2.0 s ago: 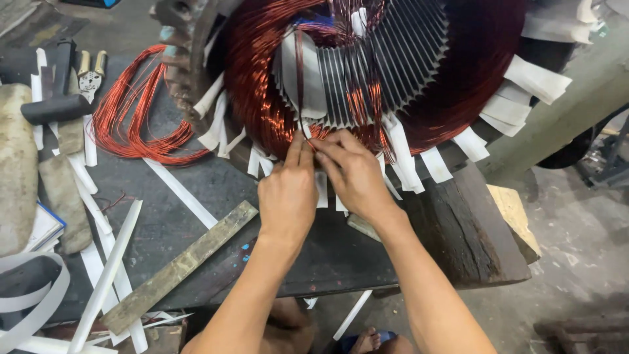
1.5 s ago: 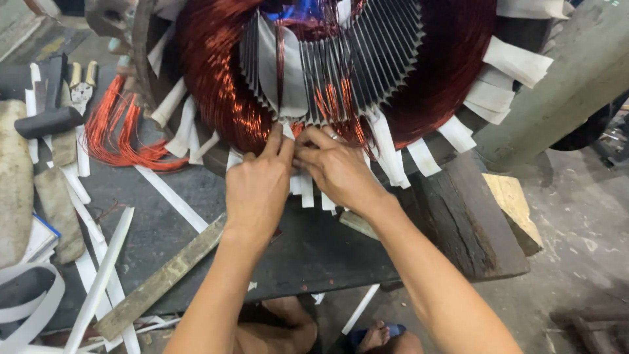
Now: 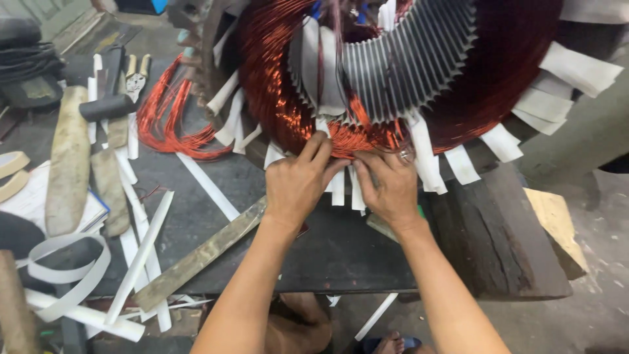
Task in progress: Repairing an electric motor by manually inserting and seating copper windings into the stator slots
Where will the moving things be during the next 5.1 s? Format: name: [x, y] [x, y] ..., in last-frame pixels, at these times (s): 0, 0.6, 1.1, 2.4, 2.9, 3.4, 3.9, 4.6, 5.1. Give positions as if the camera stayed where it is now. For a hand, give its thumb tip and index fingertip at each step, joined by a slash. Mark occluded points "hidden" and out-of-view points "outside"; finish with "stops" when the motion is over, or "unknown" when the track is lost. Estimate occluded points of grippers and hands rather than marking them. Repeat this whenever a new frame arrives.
left hand: [347, 162]/[328, 144] [342, 159]/[325, 144] [329, 160]/[321, 147] [347, 162]/[323, 149] stops
right hand: [353, 161]/[351, 153] [355, 178]/[330, 165] [337, 161]/[326, 149] [369, 162]/[348, 158] [364, 164]/[347, 154] [363, 162]/[350, 154] stops

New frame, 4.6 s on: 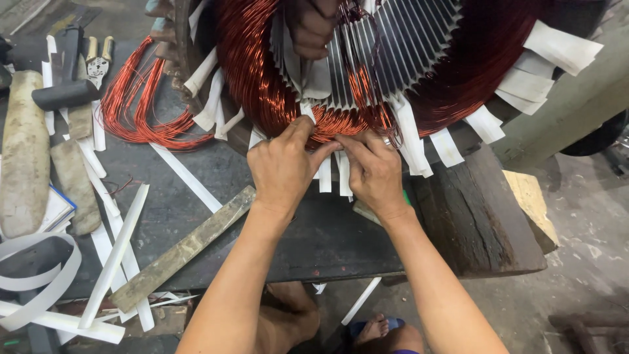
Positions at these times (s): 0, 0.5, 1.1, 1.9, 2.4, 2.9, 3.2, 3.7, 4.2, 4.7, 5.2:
copper wire winding bundle: [346, 119] [350, 119] [349, 120] [349, 117] [353, 123] [352, 124] [352, 124] [351, 123] [352, 123] [352, 123] [320, 124]
left hand: [334, 149]/[310, 134] [338, 148]/[311, 134] [337, 149]/[312, 134] [336, 147]/[310, 134] [339, 148]/[310, 130] [341, 145]/[306, 127] [343, 147]/[307, 128] [343, 147]/[306, 130] [344, 146]/[307, 127] [342, 146]/[308, 127] [334, 145]/[310, 121]
right hand: [348, 145]/[336, 139] [346, 146]/[337, 140] [348, 145]/[337, 139] [343, 155]/[333, 139] [372, 149]/[368, 129] [407, 110]/[404, 85] [401, 108]/[393, 86] [393, 64]/[378, 32] [411, 59]/[391, 9] [398, 66]/[386, 13] [315, 105]/[308, 69]

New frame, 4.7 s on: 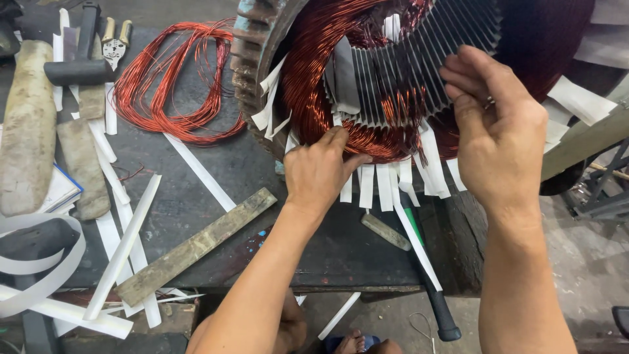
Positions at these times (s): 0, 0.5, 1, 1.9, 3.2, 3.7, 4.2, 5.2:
copper wire winding bundle: [383, 140] [358, 136] [402, 135] [394, 134] [383, 136] stops
left hand: [371, 159]/[341, 138] [363, 158]/[342, 133] [343, 155]/[343, 148] [340, 158]/[344, 129] [330, 150]/[345, 133] [330, 147]/[345, 134] stops
right hand: [461, 96]/[460, 50] [365, 119]/[362, 85] [351, 141]/[342, 126] [353, 160]/[344, 154] [362, 160]/[362, 153] [363, 158]/[362, 153] [359, 156]/[360, 153] [363, 153]/[361, 152]

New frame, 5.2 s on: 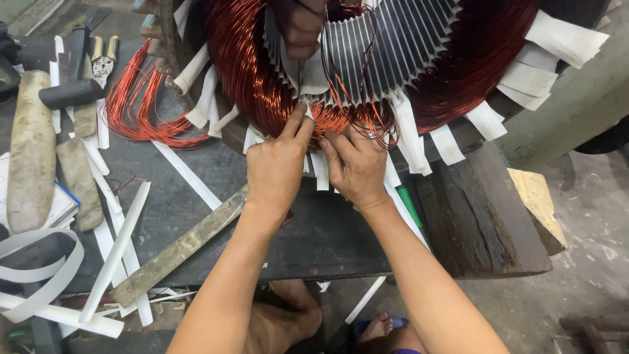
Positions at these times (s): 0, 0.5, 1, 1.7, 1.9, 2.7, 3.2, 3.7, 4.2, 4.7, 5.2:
left hand: [292, 133]/[305, 122] [292, 135]/[305, 124] [292, 136]/[305, 124] [293, 139]/[306, 124] [294, 138]/[306, 126] [295, 136]/[307, 126] [295, 138]/[308, 125] [295, 142]/[308, 122] [292, 152]/[304, 128] [325, 153]/[310, 132] [326, 147]/[311, 133]
right hand: [323, 138]/[324, 136] [323, 138]/[324, 135] [323, 138]/[323, 134] [322, 139]/[324, 134] [321, 140]/[322, 133] [317, 162]/[310, 141] [340, 160]/[347, 124] [323, 144]/[323, 139] [326, 149]/[322, 145] [331, 151]/[325, 149] [342, 150]/[342, 149]

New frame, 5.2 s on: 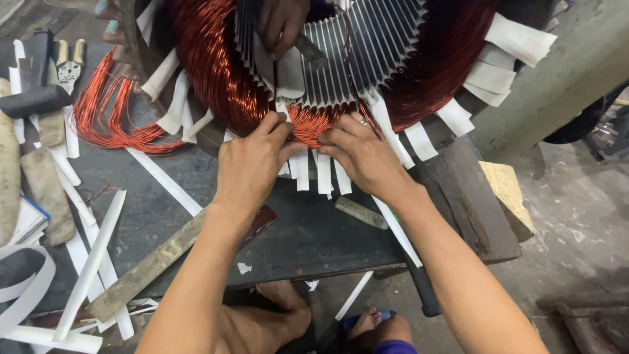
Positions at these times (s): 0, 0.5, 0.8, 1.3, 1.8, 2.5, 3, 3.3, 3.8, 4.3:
left hand: [304, 146]/[289, 133] [312, 144]/[288, 135] [313, 143]/[287, 126] stops

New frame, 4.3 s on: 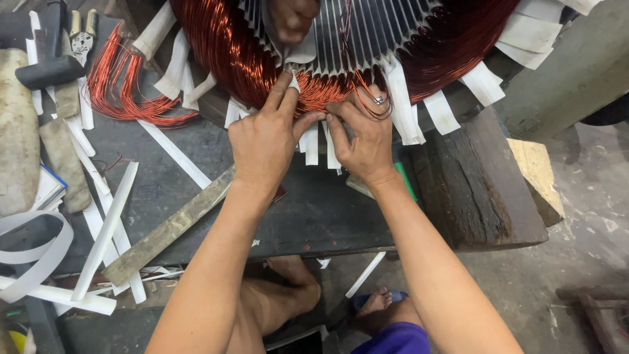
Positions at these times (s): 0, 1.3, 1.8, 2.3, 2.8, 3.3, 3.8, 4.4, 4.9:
right hand: [328, 112]/[327, 113] [330, 109]/[325, 104] [329, 110]/[325, 105] [330, 110]/[327, 106] [331, 110]/[326, 106] [330, 110]/[326, 105] [330, 109]/[326, 106] [327, 107]/[322, 105] [334, 157]/[322, 129]

